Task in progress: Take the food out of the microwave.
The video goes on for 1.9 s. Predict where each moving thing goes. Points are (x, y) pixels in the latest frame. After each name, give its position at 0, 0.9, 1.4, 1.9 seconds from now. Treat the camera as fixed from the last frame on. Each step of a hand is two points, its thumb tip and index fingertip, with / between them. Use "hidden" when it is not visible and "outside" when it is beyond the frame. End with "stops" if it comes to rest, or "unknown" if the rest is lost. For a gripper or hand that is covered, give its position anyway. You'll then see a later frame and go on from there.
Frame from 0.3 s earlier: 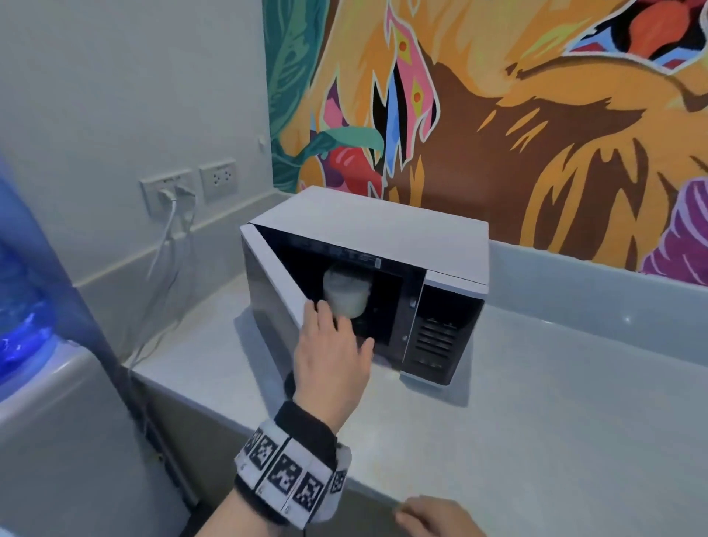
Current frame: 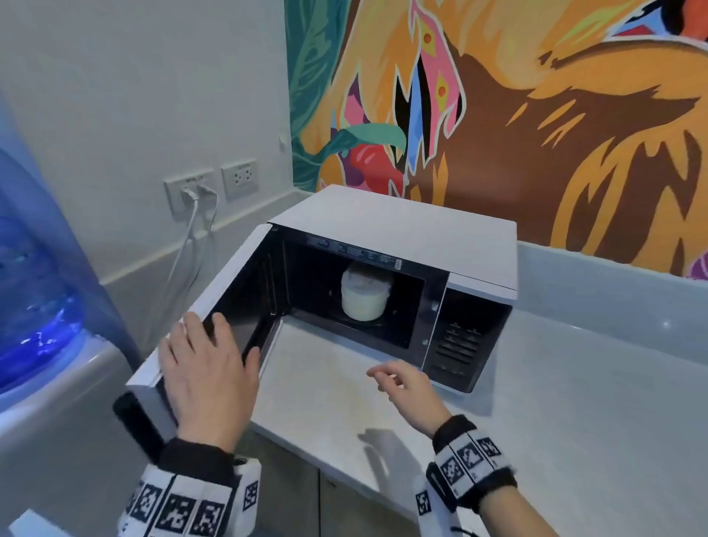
microwave door: (225, 316) (194, 330) stops
round plastic food container: (365, 292) (362, 294) (362, 314) (455, 440)
left hand: (250, 362)/(212, 335) (342, 296)/(346, 301) (352, 317)/(346, 313) (441, 442)/(435, 424)

